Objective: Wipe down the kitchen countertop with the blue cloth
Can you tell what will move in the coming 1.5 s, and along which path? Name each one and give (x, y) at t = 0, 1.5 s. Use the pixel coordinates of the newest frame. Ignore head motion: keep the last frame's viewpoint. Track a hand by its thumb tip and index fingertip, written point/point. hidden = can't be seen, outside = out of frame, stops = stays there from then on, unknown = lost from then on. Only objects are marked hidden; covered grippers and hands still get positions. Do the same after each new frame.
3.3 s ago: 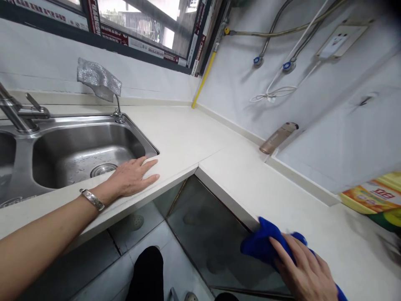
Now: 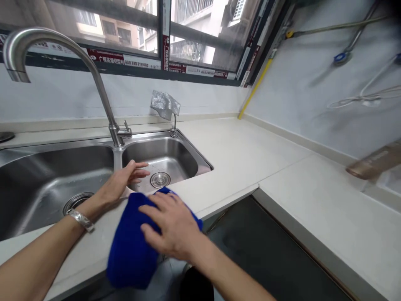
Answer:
blue cloth: (141, 237) (350, 262)
left hand: (135, 159)/(147, 166) (167, 209)/(174, 188)
right hand: (141, 228)/(140, 209) (367, 262)/(344, 237)

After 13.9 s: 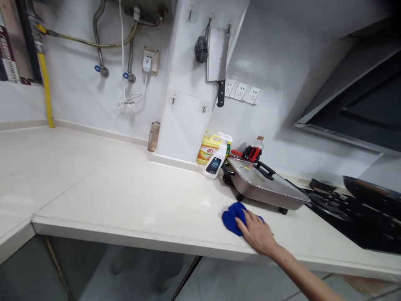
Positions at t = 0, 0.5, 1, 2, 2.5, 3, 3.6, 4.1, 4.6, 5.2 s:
blue cloth: (237, 219) (193, 183) (155, 173) (167, 157) (175, 153) (169, 176) (154, 228) (129, 251) (190, 264) (135, 257)
right hand: (239, 220)/(241, 211) (189, 182)/(197, 181) (150, 172)/(160, 170) (170, 158)/(163, 154) (179, 154)/(173, 146) (176, 181)/(171, 172) (164, 242)/(155, 223) (123, 275)/(110, 270) (197, 276)/(177, 281) (141, 271)/(117, 271)

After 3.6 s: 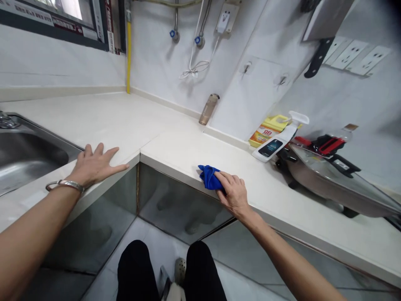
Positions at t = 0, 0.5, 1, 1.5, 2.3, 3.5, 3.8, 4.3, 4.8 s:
blue cloth: (212, 177) (189, 188) (229, 215) (189, 195) (154, 179) (242, 220) (276, 235) (303, 248) (260, 226)
left hand: (128, 163)/(118, 148) (129, 162)/(119, 148) (130, 164)/(120, 149) (131, 168)/(122, 150) (130, 168)/(123, 149) (189, 179)/(200, 164) (234, 197)/(249, 186) (240, 202)/(248, 184) (242, 202)/(245, 183)
right hand: (219, 189)/(213, 174) (185, 200)/(177, 194) (233, 224)/(217, 220) (192, 204)/(178, 198) (158, 186)/(144, 182) (246, 227)/(235, 221) (283, 244)/(268, 233) (294, 252)/(299, 237) (251, 230)/(253, 212)

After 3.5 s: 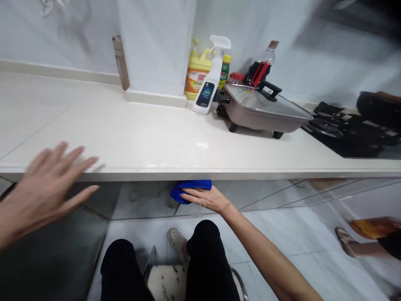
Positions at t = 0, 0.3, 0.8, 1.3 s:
blue cloth: (190, 190) (223, 187) (243, 188) (205, 189)
left hand: (88, 185)/(96, 157) (165, 176)/(178, 156) (174, 177)/(180, 153) (176, 177)/(179, 153)
right hand: (195, 195)/(182, 195) (229, 192)/(216, 189) (238, 195)/(240, 181) (199, 196)/(195, 179)

